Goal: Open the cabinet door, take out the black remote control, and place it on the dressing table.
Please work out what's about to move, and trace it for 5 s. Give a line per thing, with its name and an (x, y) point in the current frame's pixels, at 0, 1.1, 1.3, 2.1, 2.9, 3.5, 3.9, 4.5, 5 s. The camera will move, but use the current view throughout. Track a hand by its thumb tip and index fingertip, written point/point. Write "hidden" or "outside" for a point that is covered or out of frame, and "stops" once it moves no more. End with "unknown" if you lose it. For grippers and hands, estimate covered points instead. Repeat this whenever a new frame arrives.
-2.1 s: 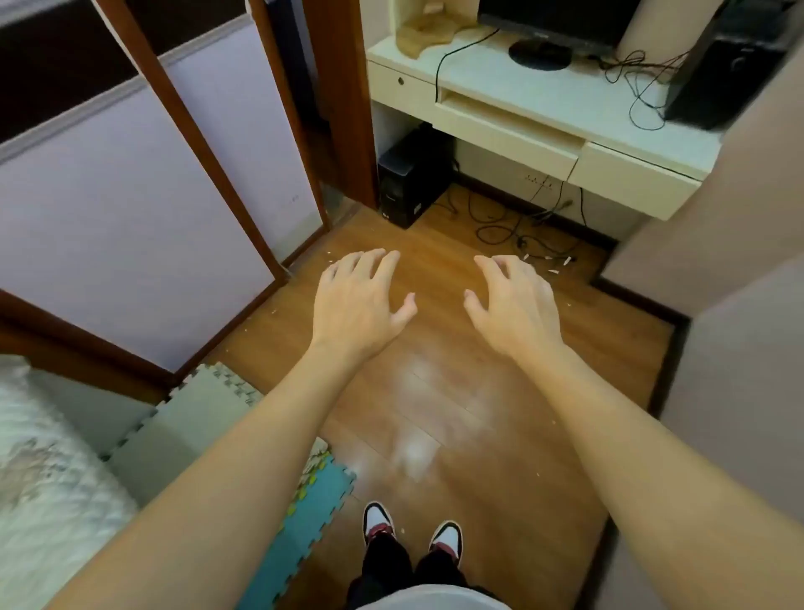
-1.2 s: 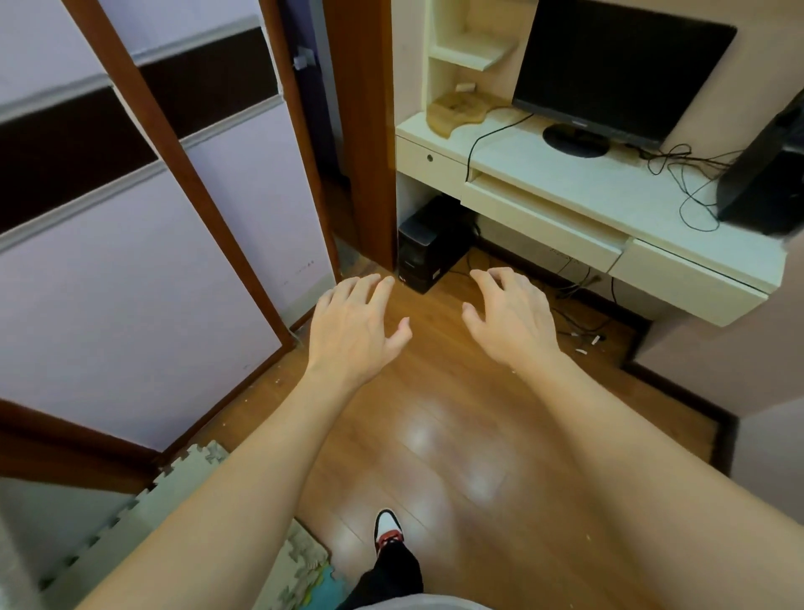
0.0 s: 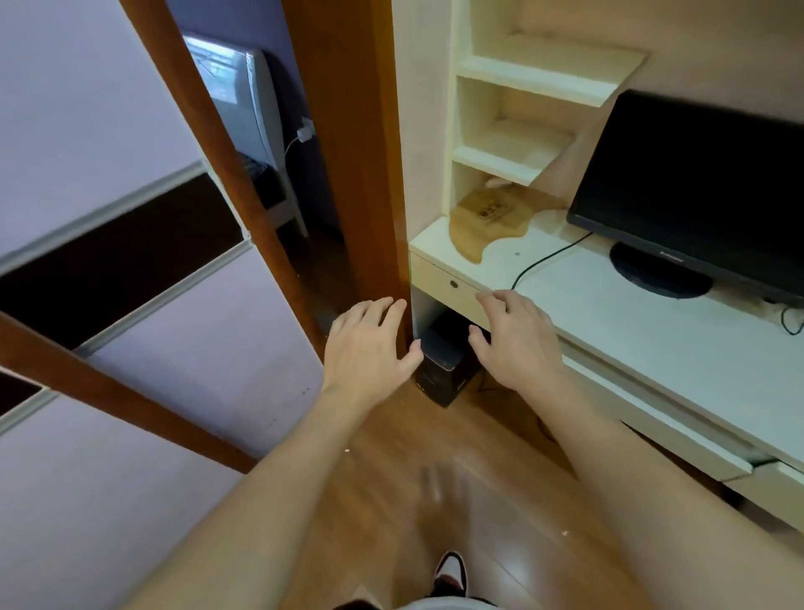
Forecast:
left hand: (419, 338)/(400, 302) (449, 178)/(455, 158) (465, 167)/(471, 142) outside outside outside outside outside outside
right hand: (474, 326)/(483, 297) (477, 194)/(492, 182) (489, 185)/(507, 173) outside outside outside outside outside outside

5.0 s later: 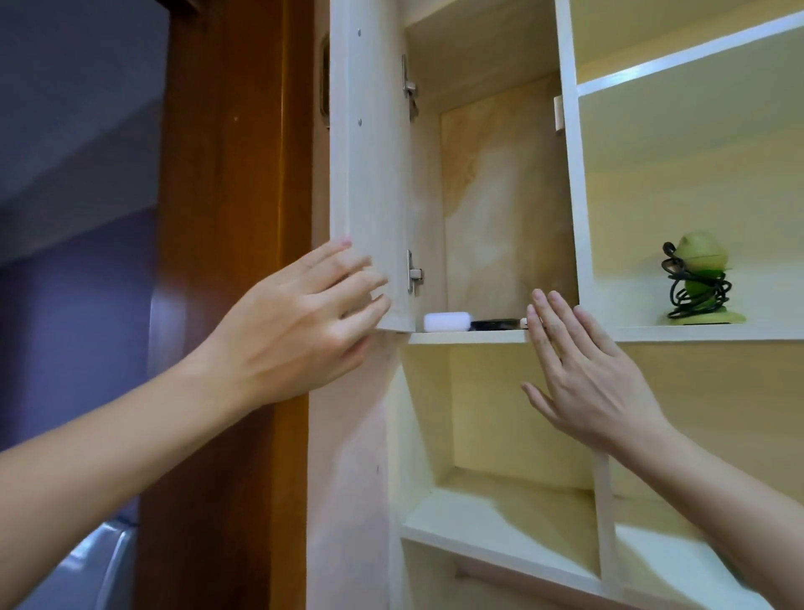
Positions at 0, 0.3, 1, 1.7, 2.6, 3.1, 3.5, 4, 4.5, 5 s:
cream cabinet door with handle: (371, 126) (350, 152) (350, 152) (350, 152) (350, 152) (350, 152) hidden hidden hidden hidden
black remote control: (495, 325) (495, 325) (495, 325) (496, 325) (461, 405) outside outside hidden hidden hidden
left hand: (369, 316)/(371, 294) (329, 357)/(335, 309) (488, 381)/(479, 343) (491, 347)/(494, 324) (450, 420)/(458, 405) outside outside outside unknown
right hand: (528, 381)/(541, 308) (527, 381)/(539, 308) (558, 363)/(551, 312) (545, 356)/(538, 313) (510, 380)/(466, 398) outside outside unknown

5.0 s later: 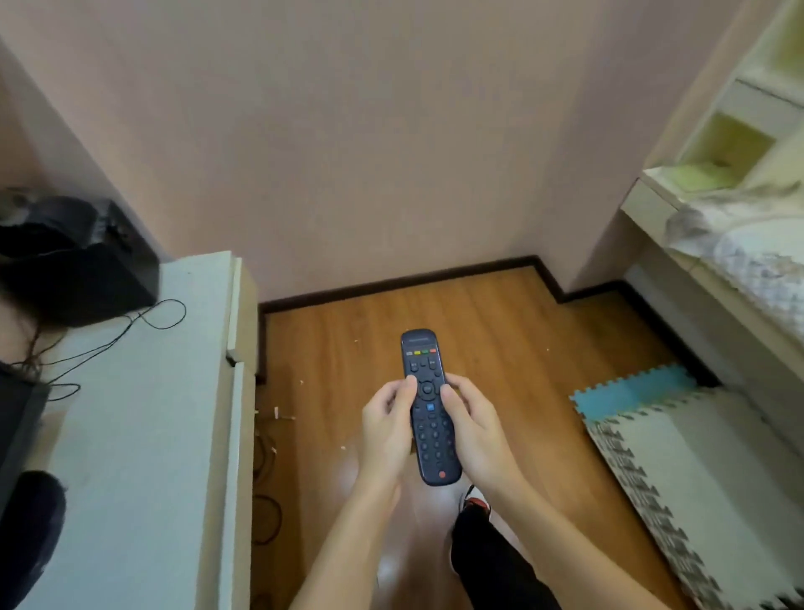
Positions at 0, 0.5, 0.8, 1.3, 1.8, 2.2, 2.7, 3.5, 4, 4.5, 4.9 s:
black remote control: (430, 406) (555, 304) (622, 247) (640, 211) (660, 157) (702, 163) (779, 186) (765, 217) (760, 217) (775, 211) (775, 211)
left hand: (411, 381)/(427, 388) (544, 285)/(551, 297) (611, 233)/(618, 243) (635, 199)/(640, 207) (661, 149)/(663, 157) (704, 158)/(705, 166) (778, 183)/(780, 190) (757, 217)/(761, 221) (752, 214)/(749, 218) outside outside
right hand: (442, 391)/(425, 381) (565, 296)/(552, 289) (634, 238)/(623, 231) (650, 208)/(640, 204) (673, 155)/(665, 152) (714, 163)/(707, 159) (793, 186)/(783, 186) (779, 219)/(770, 220) (772, 220)/(767, 224) outside outside

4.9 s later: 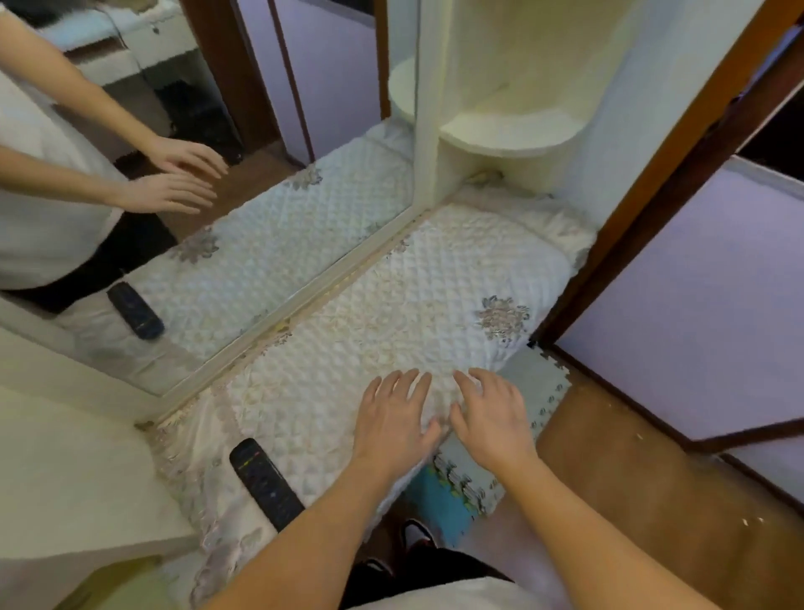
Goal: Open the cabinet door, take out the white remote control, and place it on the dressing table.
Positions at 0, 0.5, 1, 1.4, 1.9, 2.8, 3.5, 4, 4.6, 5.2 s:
left hand: (438, 420)/(424, 382) (532, 516)/(538, 467) outside outside outside outside outside outside unknown
right hand: (457, 407)/(462, 384) (561, 526)/(581, 499) outside outside outside outside outside outside unknown

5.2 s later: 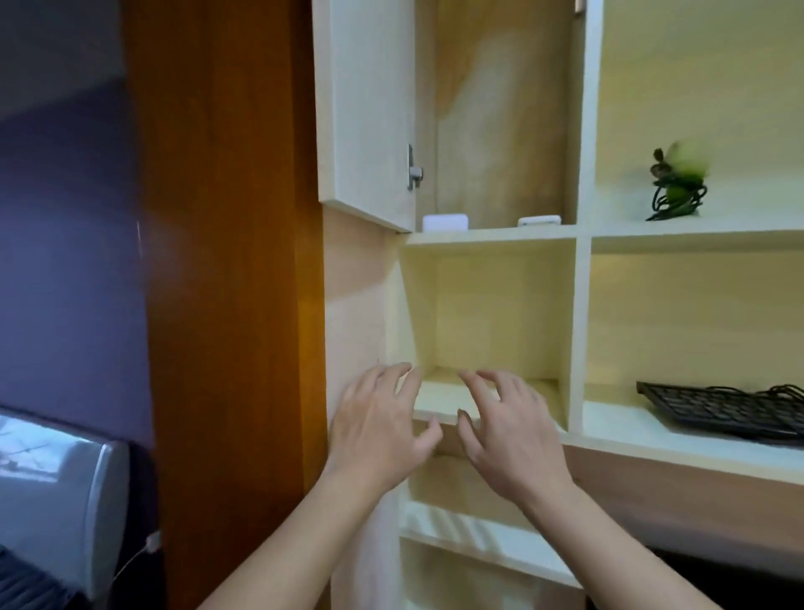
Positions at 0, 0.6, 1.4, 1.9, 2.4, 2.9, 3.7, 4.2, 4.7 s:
white remote control with red face: (539, 220) (539, 220) (537, 219) (493, 261) (455, 440) (482, 606) outside outside hidden
left hand: (435, 417)/(418, 376) (504, 250)/(489, 214) (548, 233)/(540, 222) (483, 280)/(481, 272) (451, 473)/(456, 438) (470, 587)/(477, 594) outside outside unknown
right hand: (466, 418)/(468, 380) (536, 252)/(536, 214) (579, 263)/(579, 215) (519, 273)/(518, 278) (462, 435)/(446, 443) (493, 595)/(473, 598) outside outside unknown

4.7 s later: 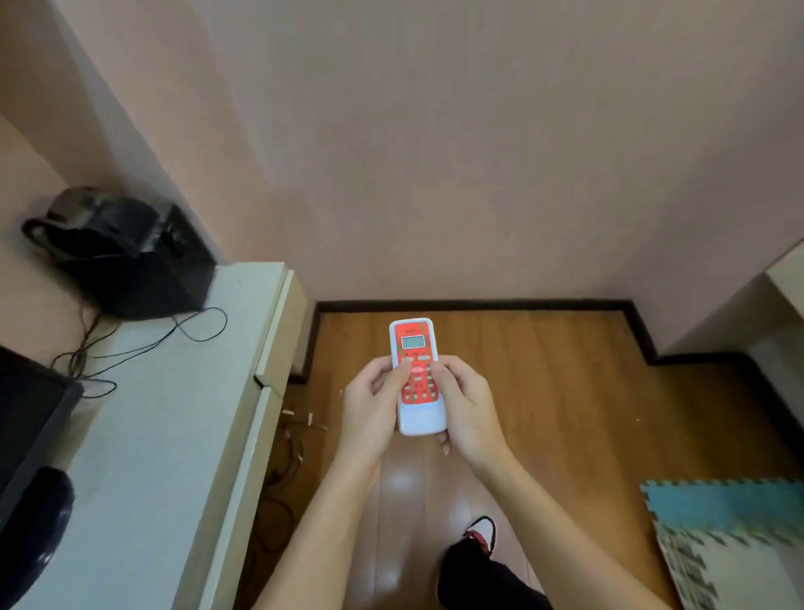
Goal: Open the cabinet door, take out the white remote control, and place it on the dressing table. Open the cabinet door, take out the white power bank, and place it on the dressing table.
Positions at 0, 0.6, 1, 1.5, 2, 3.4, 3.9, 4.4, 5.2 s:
white remote control with red face: (417, 376) (633, 253) (701, 203) outside outside outside outside outside outside
left hand: (411, 362)/(413, 359) (629, 246)/(634, 244) (701, 200)/(702, 197) outside outside outside outside outside outside
right hand: (430, 368)/(417, 374) (645, 251)/(631, 249) (709, 206)/(698, 206) outside/(801, 197) outside outside outside outside outside

